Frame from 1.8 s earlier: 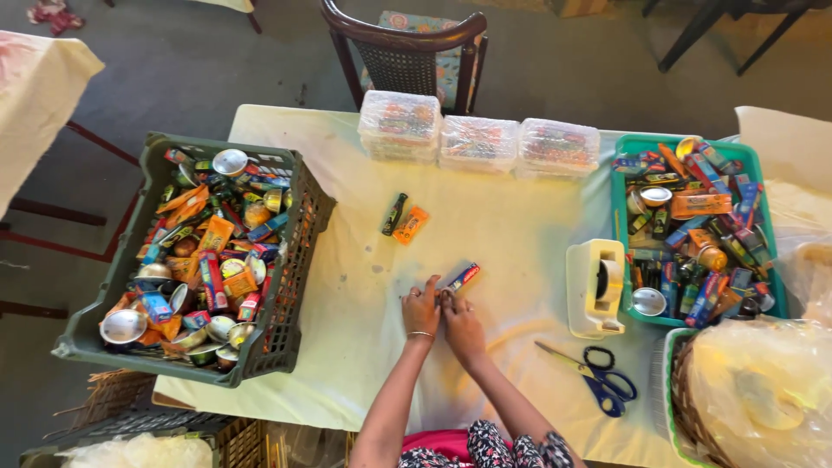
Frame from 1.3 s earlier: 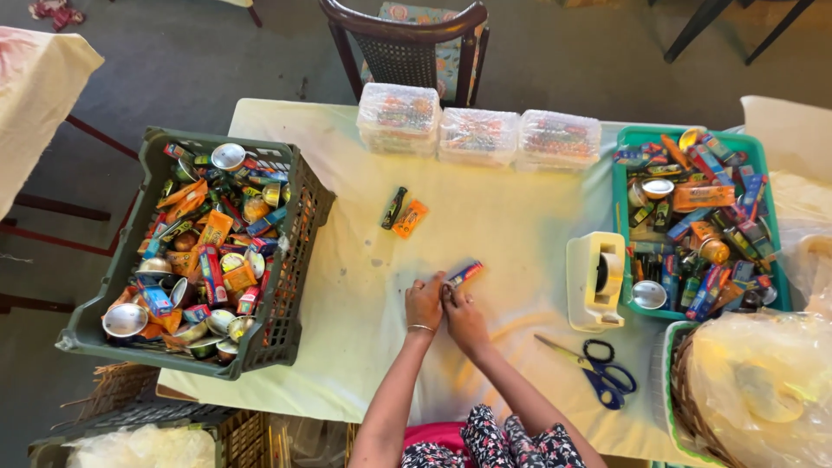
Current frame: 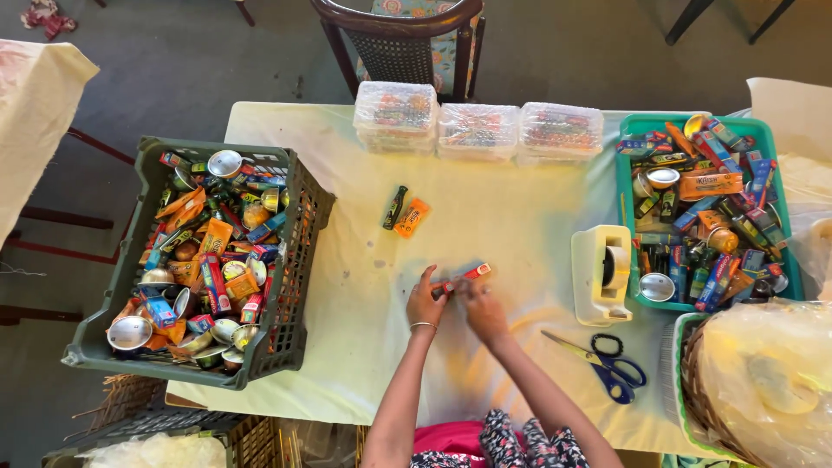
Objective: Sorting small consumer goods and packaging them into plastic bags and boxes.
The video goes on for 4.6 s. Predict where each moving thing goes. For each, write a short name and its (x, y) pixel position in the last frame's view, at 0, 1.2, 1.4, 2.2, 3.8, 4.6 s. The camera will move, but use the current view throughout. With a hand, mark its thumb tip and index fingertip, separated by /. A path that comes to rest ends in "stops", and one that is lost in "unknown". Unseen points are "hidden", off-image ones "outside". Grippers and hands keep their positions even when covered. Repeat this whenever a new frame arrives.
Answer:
brown wiping cloth: (464, 287) (499, 275) (506, 286) (481, 316) (550, 311) (554, 328)
left hand: (446, 294)/(435, 267) (465, 303)/(462, 283) (475, 301)/(473, 273) (467, 271)/(461, 261) outside outside
right hand: (471, 301)/(457, 279) (499, 289)/(493, 268) (509, 278)/(508, 261) (494, 284)/(487, 284) (468, 304)/(479, 277) (391, 448)/(388, 452)

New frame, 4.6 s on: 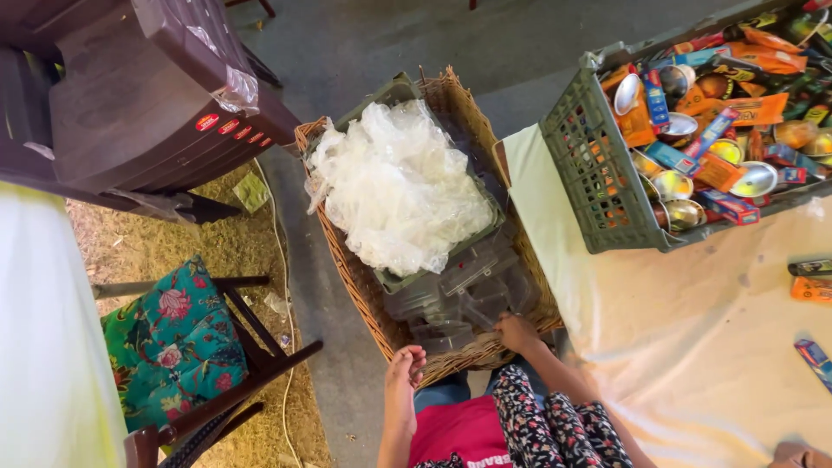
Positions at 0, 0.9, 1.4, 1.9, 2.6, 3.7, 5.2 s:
brown wiping cloth: (796, 456) (796, 456) (796, 456) (796, 456) (796, 456) (800, 414) outside
clear hinged plastic box: (494, 302) (495, 305) (498, 298) (501, 303) (521, 319) (733, 354) (732, 328)
left hand: (405, 355)/(417, 350) (401, 365)/(411, 359) (404, 366)/(412, 360) (414, 353)/(423, 349) (491, 280)/(491, 273) (714, 324)/(717, 319) (706, 309)/(707, 305)
right hand: (502, 333)/(493, 330) (496, 307)/(489, 283) (500, 311)/(484, 285) (485, 326)/(489, 294) (573, 369)/(551, 350) (759, 403)/(765, 412) outside

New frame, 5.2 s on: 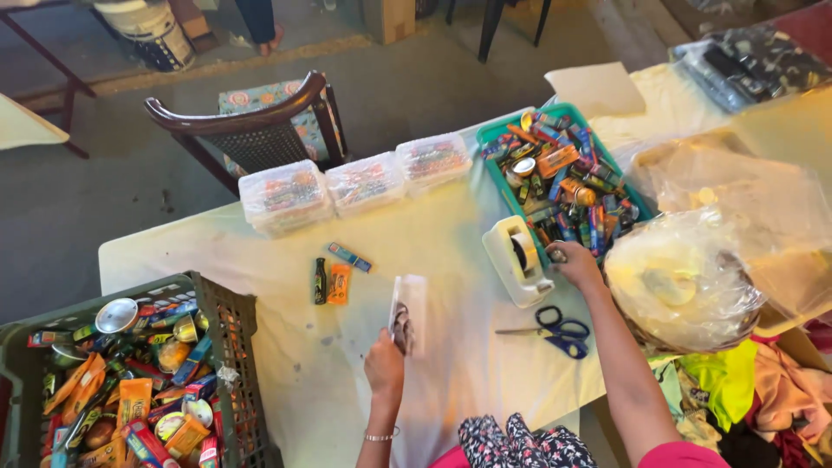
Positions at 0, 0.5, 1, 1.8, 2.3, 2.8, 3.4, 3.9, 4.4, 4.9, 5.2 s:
brown wiping cloth: (402, 328) (402, 328) (402, 328) (437, 335) (417, 346) (434, 333) (423, 394) (401, 372) (421, 378) (432, 382) (436, 374)
clear hinged plastic box: (410, 316) (423, 342) (374, 364) (315, 382) (327, 392) stops
small gold foil cup: (558, 255) (561, 247) (450, 314) hidden hidden (427, 361) (427, 363) (428, 366) (427, 366) (427, 366) (424, 346)
left hand: (391, 341)/(389, 337) (401, 378)/(388, 363) (335, 409)/(324, 399) (359, 401)/(325, 396) (405, 336)/(422, 324) (433, 357)/(427, 346) (408, 353)/(424, 335) (411, 359)/(419, 339) (413, 358)/(411, 345) (427, 364)/(427, 350) (407, 365)/(412, 355)
right hand: (550, 269)/(547, 247) (561, 252)/(569, 229) (451, 314)/(448, 303) (443, 328)/(439, 316) (418, 347)/(415, 335) (436, 314)/(440, 304) (436, 398)/(429, 363) (403, 332)/(394, 335) (415, 340)/(403, 331) (419, 344)/(410, 334) (446, 325)/(429, 330)

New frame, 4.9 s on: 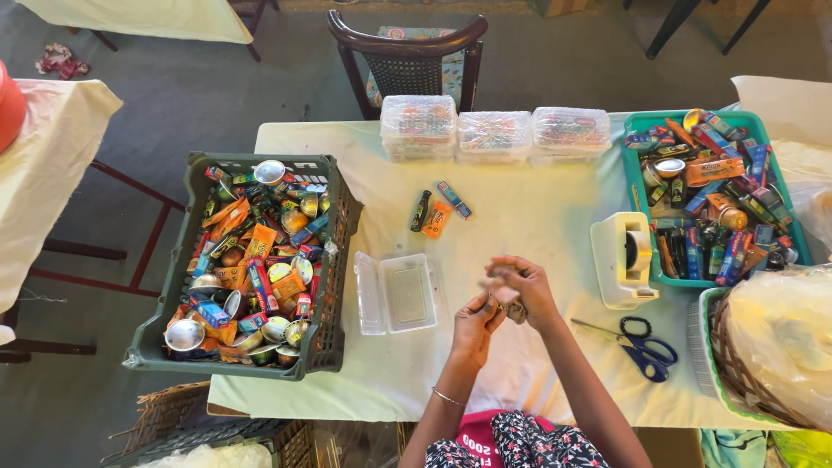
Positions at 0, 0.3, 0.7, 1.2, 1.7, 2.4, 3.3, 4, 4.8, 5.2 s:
brown wiping cloth: (507, 296) (510, 298) (497, 288) (484, 299) (489, 298) (496, 295) (500, 304) (517, 291) (509, 301) (516, 303)
left hand: (495, 300)/(499, 289) (475, 295)/(484, 288) (485, 303)/(502, 301) (486, 307)/(493, 298) (470, 302)/(484, 292) (491, 299)/(487, 280) (490, 307)/(496, 297) (501, 311)/(501, 290) stops
right hand: (497, 276)/(490, 266) (525, 273)/(507, 273) (497, 271)/(496, 280) (483, 286)/(475, 275) (488, 295)/(479, 280) (517, 257)/(482, 260) (506, 296)/(493, 269) (519, 277)/(507, 270) (503, 274)/(501, 281) (526, 266)/(517, 276)

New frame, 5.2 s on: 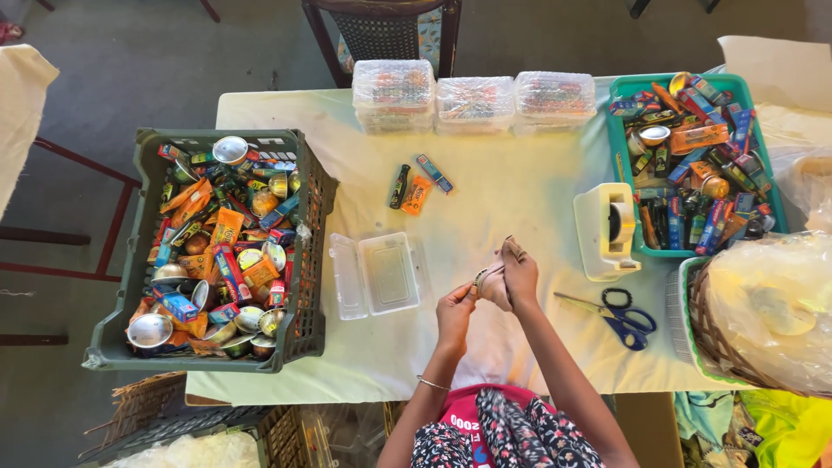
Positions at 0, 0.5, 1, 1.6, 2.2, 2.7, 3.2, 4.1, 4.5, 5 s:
brown wiping cloth: (495, 281) (517, 296) (487, 290) (483, 287) (515, 304) (515, 307) (467, 258) (459, 303) (439, 278) (456, 242)
clear hinged plastic box: (383, 273) (383, 273) (383, 273) (383, 273) (383, 273) (384, 268) (452, 257) (447, 254) (441, 251) (429, 256)
small gold foil cup: hidden (458, 275) (487, 295) (488, 293) (468, 263) (426, 192) stops
left hand: (477, 288)/(482, 282) (445, 282)/(451, 279) (477, 297)/(486, 293) (485, 301)/(486, 300) (465, 279)/(467, 280) (444, 298)/(417, 272) (467, 313)/(439, 268) (468, 311)/(422, 276) (446, 301)/(423, 264) (467, 308)/(411, 270)
right hand: (505, 243)/(496, 254) (534, 259)/(522, 266) (489, 277)/(489, 279) (495, 271)/(488, 282) (536, 279)/(521, 297) (524, 287)/(526, 280) (464, 279)/(456, 264) (474, 305)/(462, 307) (438, 299)/(428, 288) (458, 263)/(459, 253)

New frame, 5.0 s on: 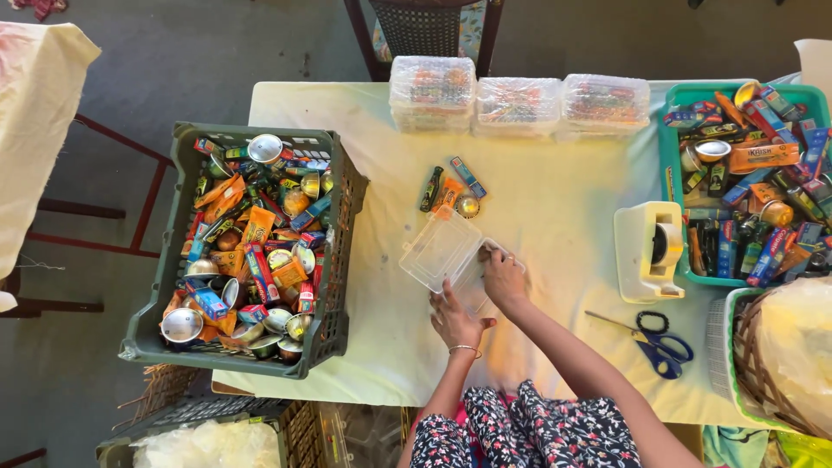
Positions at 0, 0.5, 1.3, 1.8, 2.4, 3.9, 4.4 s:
brown wiping cloth: (490, 252) (478, 251) (458, 249) (496, 240) (501, 244) (486, 293) (480, 294)
clear hinged plastic box: (465, 270) (490, 271) (495, 284) (496, 292) (501, 287) (502, 279) (502, 279)
left hand: (496, 322)/(444, 279) (499, 325)/(460, 278) (493, 344)/(467, 280) (495, 345)/(462, 280) (496, 338)/(462, 276) unknown
right hand: (491, 274)/(492, 264) (499, 313)/(501, 305) (465, 266)/(450, 256) (496, 264)/(489, 244) (518, 268)/(502, 259) (492, 309)/(483, 296) (490, 310)/(480, 298)

